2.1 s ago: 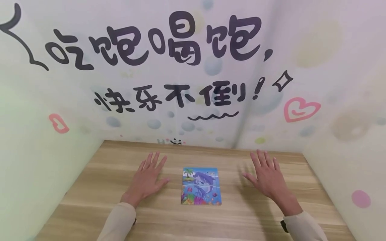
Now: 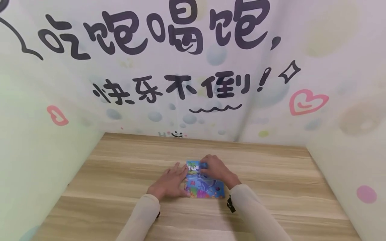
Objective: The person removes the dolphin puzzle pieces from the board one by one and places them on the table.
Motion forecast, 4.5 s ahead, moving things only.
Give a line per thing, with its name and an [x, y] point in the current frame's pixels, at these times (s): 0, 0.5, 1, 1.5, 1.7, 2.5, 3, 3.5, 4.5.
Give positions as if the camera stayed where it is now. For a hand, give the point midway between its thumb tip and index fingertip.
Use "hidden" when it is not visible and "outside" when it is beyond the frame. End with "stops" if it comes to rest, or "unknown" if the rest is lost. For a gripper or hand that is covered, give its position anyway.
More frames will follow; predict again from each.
palm tree corner puzzle piece: [192, 166] [192, 166] [192, 166] [192, 166] [192, 166] [193, 166] [216, 162] [230, 162] [230, 164]
right hand: [199, 167] [196, 166] [196, 165] [196, 166] [194, 165] [196, 163] [217, 159] [232, 159] [232, 162]

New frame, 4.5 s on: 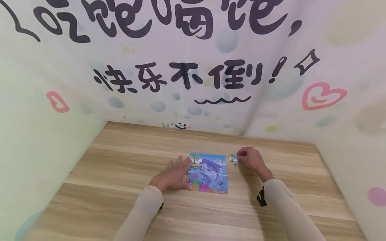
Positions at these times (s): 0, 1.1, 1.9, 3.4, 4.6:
dolphin head puzzle piece: [208, 161] [208, 161] [208, 159] [211, 157] [244, 159]
right hand: [237, 156] [210, 161] [209, 162] [213, 154] [248, 156]

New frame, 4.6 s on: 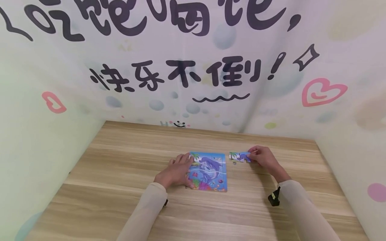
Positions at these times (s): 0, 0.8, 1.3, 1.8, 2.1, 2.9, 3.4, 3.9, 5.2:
blue sky corner puzzle piece: [220, 159] [220, 159] [220, 159] [220, 159] [220, 160] [229, 155] [254, 156] [257, 159] [256, 160]
right hand: [248, 154] [246, 155] [243, 153] [220, 159] [217, 162] [232, 151] [256, 153] [258, 155] [249, 153]

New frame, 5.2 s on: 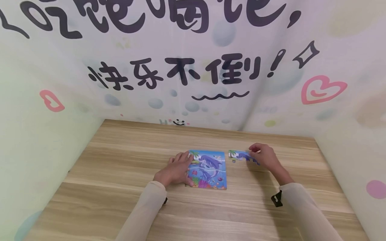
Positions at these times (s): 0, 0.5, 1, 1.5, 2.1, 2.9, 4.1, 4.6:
island and sea puzzle piece: [194, 167] [194, 167] [194, 167] [194, 167] [195, 165] [208, 164] [234, 166] [234, 166]
right hand: [249, 151] [230, 154] [208, 160] [196, 165] [197, 163] [212, 158] [237, 165] [237, 165]

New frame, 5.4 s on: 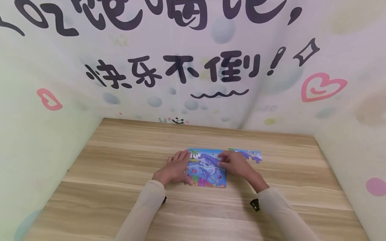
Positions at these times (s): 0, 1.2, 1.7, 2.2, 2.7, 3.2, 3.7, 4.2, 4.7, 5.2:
dolphin belly puzzle piece: [207, 167] [205, 164] [225, 160] [243, 163] [246, 165] [246, 166] [246, 167] [248, 167] stops
right hand: [218, 161] [207, 161] [227, 157] [246, 160] [248, 162] [248, 164] [249, 165] [250, 166] [251, 166] [241, 160]

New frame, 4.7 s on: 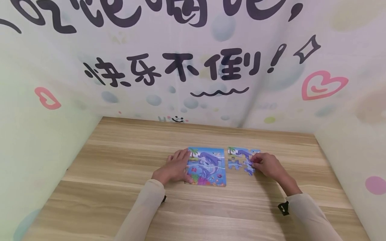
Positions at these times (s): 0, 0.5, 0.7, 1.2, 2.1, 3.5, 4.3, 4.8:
blue sea edge puzzle piece: [220, 166] [220, 166] [220, 166] [219, 166] [219, 163] [261, 165] stops
right hand: [251, 164] [241, 158] [232, 160] [219, 166] [221, 160] [264, 161] [266, 165] [266, 166]

